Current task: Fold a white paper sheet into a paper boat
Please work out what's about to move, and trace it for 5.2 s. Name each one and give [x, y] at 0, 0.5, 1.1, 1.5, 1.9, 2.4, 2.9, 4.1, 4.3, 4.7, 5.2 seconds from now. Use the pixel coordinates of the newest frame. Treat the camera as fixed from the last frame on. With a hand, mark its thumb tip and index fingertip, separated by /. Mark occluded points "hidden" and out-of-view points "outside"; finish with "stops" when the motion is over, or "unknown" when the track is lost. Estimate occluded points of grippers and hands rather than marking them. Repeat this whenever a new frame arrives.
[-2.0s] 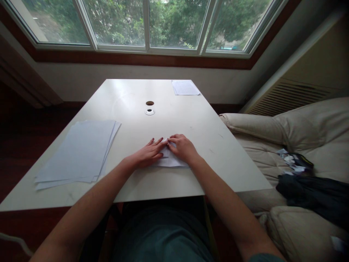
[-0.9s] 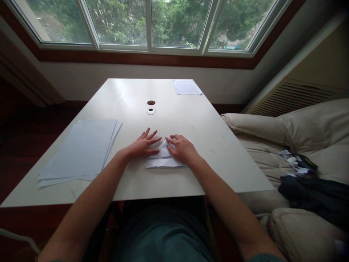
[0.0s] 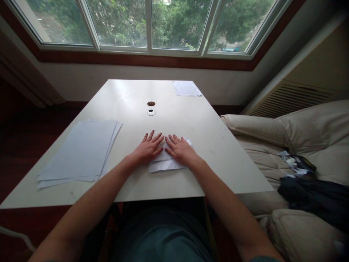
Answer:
folded white paper sheet: [166, 156] [167, 157] [165, 155] [164, 155] [169, 155] [172, 154] stops
left hand: [163, 149]/[165, 137] [166, 154]/[167, 138] [163, 154]/[162, 138] [165, 145]/[166, 134] [170, 150]/[170, 137] [171, 152]/[170, 138] unknown

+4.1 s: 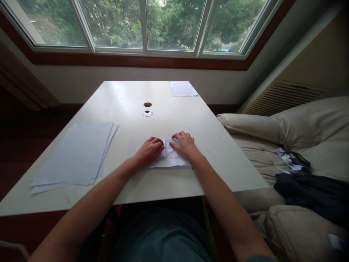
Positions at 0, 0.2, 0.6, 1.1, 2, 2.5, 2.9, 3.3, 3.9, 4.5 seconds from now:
left hand: [164, 148]/[164, 149] [164, 149]/[164, 149] [160, 142]/[160, 146] [163, 146]/[165, 139] [164, 152]/[166, 145] [164, 152]/[166, 145] [164, 153]/[166, 145] [164, 153]/[166, 145] [164, 153]/[168, 145] [164, 152]/[172, 144]
right hand: [171, 143]/[173, 138] [171, 142]/[172, 139] [171, 143]/[172, 140] [171, 142]/[171, 137] [171, 141]/[172, 139] [176, 140]/[185, 140] [176, 143]/[185, 129] [176, 145]/[180, 134] [176, 143]/[177, 137] [177, 145]/[177, 133]

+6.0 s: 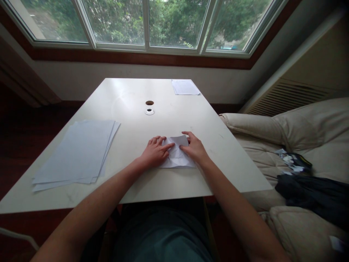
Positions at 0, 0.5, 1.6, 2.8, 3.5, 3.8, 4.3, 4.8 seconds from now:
left hand: [167, 151]/[174, 144] [167, 151]/[174, 143] [165, 149]/[166, 146] [165, 150]/[167, 145] [167, 151]/[171, 141] [168, 152]/[171, 142] [171, 156]/[172, 141] [171, 155]/[175, 144]
right hand: [183, 147]/[182, 133] [181, 147]/[174, 144] [181, 156]/[169, 151] [173, 156]/[167, 153] [176, 157]/[168, 146] [174, 163]/[170, 145] [177, 155]/[174, 142] [178, 156]/[175, 143]

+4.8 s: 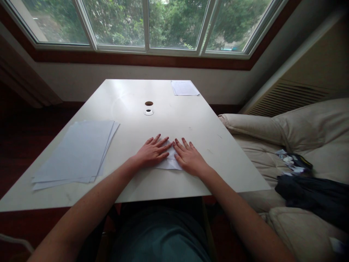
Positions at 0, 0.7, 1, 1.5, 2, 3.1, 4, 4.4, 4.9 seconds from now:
right hand: [176, 156]/[173, 143] [175, 160]/[167, 156] [176, 161]/[168, 156] [177, 161]/[169, 154] [182, 152]/[182, 141] [182, 149]/[183, 139] [188, 155]/[179, 153] [188, 155]/[184, 154] [188, 156]/[185, 156]

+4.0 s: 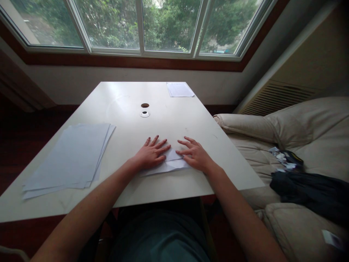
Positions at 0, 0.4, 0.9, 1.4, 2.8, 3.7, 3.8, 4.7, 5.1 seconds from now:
folded white paper sheet: [168, 159] [168, 160] [168, 160] [168, 161] [168, 157] [167, 156] [166, 157] [160, 157] [160, 157]
right hand: [185, 156]/[176, 154] [184, 156]/[181, 155] [185, 157]/[181, 157] [187, 165]/[182, 157] [193, 157]/[185, 149] [169, 146]/[165, 140] [166, 144]/[162, 139] [162, 149]/[161, 140] [161, 149]/[163, 134]

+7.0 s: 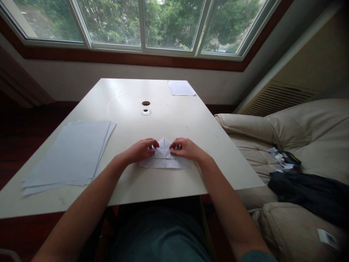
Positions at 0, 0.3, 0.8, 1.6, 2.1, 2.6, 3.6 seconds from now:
left hand: [153, 152]/[159, 150] [153, 153]/[161, 155] [161, 159]/[165, 159] [160, 152]/[163, 151] [156, 147]/[158, 144] [152, 149]/[149, 146] [158, 153]/[160, 149]
right hand: [172, 152]/[170, 150] [172, 153]/[167, 153] [174, 153]/[167, 154] [171, 149]/[170, 147] [164, 151]/[163, 150] [165, 149]/[165, 149] [169, 149]/[165, 147]

